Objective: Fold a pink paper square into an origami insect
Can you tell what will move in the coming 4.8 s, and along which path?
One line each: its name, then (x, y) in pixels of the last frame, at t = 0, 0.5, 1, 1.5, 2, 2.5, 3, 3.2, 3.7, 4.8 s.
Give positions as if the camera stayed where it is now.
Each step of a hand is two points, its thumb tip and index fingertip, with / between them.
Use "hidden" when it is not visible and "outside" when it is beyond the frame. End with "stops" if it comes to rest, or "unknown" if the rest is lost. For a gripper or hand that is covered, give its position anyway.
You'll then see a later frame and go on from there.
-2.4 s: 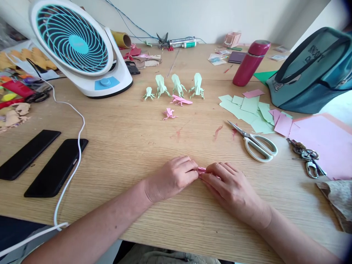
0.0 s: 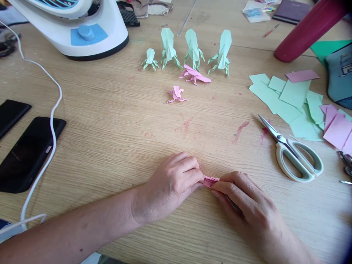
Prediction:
left hand: (208, 182)/(202, 187) (199, 179)/(195, 186) (198, 177)/(196, 184) (201, 178)/(196, 184) (197, 176)/(195, 183) (187, 193)/(202, 183) (194, 201)/(210, 186) (199, 220)/(212, 185) (198, 224)/(212, 185) (199, 225)/(209, 185)
right hand: (218, 194)/(211, 193) (220, 189)/(212, 191) (223, 188)/(218, 196) (221, 188)/(218, 196) (222, 189)/(215, 195) (223, 188)/(217, 195) (223, 188)/(215, 192) (223, 187)/(216, 193) (224, 187)/(220, 194) (242, 218)/(216, 196)

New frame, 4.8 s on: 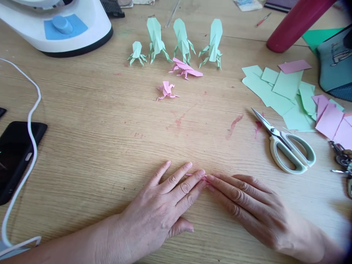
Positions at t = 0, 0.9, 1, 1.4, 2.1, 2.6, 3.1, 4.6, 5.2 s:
partly folded pink origami paper: (205, 178) (204, 178) (205, 178) (203, 180) (204, 178) (201, 180) (200, 181) (215, 184) (217, 188)
left hand: (195, 225)/(204, 183) (196, 229)/(205, 183) (197, 225)/(205, 183) (195, 215)/(206, 183) (193, 221)/(204, 180) (191, 221)/(200, 180) (189, 233)/(196, 178) (194, 209)/(207, 179) (216, 191)/(207, 188)
right hand: (237, 216)/(211, 195) (230, 212)/(209, 191) (229, 212)/(210, 190) (225, 209)/(208, 188) (225, 212)/(207, 188) (227, 208)/(207, 187) (227, 209)/(206, 188) (229, 189)/(218, 178) (223, 190)/(223, 194)

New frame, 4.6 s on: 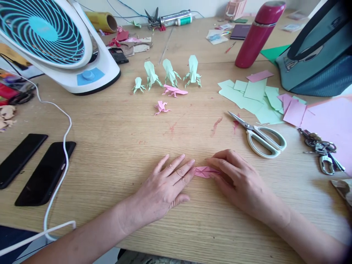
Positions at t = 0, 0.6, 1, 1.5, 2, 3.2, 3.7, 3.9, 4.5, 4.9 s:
partly folded pink origami paper: (202, 172) (205, 175) (212, 165) (216, 168) (215, 170) (220, 166) (220, 169) (218, 168) (220, 171) (219, 172)
left hand: (189, 195)/(197, 170) (205, 178)/(197, 176) (218, 177)/(220, 165) (226, 179)/(219, 175) (229, 177)/(215, 170) (228, 167)/(213, 167) (230, 170)/(213, 170) (229, 168)/(213, 171) (224, 171)/(214, 174) (222, 167)/(210, 172)
right hand: (212, 173)/(203, 166) (209, 176)/(209, 179) (215, 180)/(219, 186) (213, 178)/(217, 187) (214, 173)/(219, 185) (227, 166)/(222, 172) (223, 172)/(223, 172) (221, 172)/(221, 172) (220, 172)/(221, 174) (217, 176)/(220, 175)

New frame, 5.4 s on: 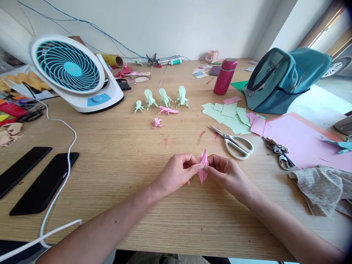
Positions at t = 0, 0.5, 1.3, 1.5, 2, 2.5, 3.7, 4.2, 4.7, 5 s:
right hand: (201, 166)/(203, 172) (202, 165)/(204, 170) (202, 167)/(205, 172) (199, 169)/(203, 174) (198, 170)/(203, 177) (196, 172)/(203, 182) (198, 167)/(202, 177) (201, 166)/(203, 180) (196, 172)/(206, 182) (197, 172)/(206, 184)

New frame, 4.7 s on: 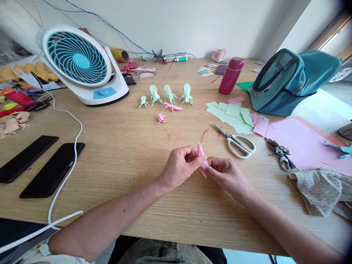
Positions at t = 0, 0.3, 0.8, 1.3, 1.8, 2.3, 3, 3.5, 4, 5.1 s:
partly folded pink origami paper: (202, 160) (202, 160) (192, 147) (197, 157) (193, 178) (193, 179) (198, 173) stops
left hand: (208, 156)/(197, 165) (208, 156)/(198, 164) (195, 143)/(184, 152) (202, 154)/(192, 159) (199, 177)/(190, 181) (199, 179)/(193, 180) (195, 178)/(201, 176) (191, 183)/(204, 173) (191, 182)/(203, 174) (191, 183)/(200, 178)
right hand: (199, 167)/(208, 178) (199, 167)/(207, 179) (198, 172)/(200, 183) (197, 174)/(208, 183) (202, 165)/(205, 169) (202, 167)/(203, 172) (205, 168)/(207, 173) (208, 168)/(211, 173) (209, 170)/(210, 174) (205, 172)/(205, 177)

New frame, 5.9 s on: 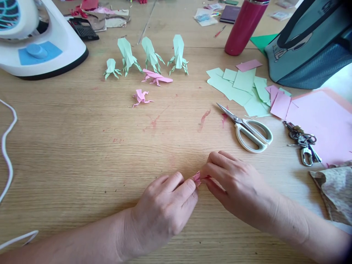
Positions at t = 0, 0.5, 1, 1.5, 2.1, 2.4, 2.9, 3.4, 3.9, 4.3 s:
left hand: (192, 193)/(197, 188) (192, 192)/(194, 192) (194, 190)/(203, 182) (192, 192)/(202, 180) (187, 200)/(199, 192) (191, 199)/(199, 189) (190, 196)/(196, 193) (190, 197)/(201, 184) (192, 191)/(202, 181) (190, 192)/(205, 181)
right hand: (207, 174)/(207, 184) (210, 177)/(208, 187) (219, 196)/(212, 197) (212, 188)/(207, 190) (208, 179)/(204, 185) (208, 178)/(203, 184) (210, 187)/(202, 190) (220, 198)/(201, 190) (227, 203)/(206, 188) (226, 204)/(206, 191)

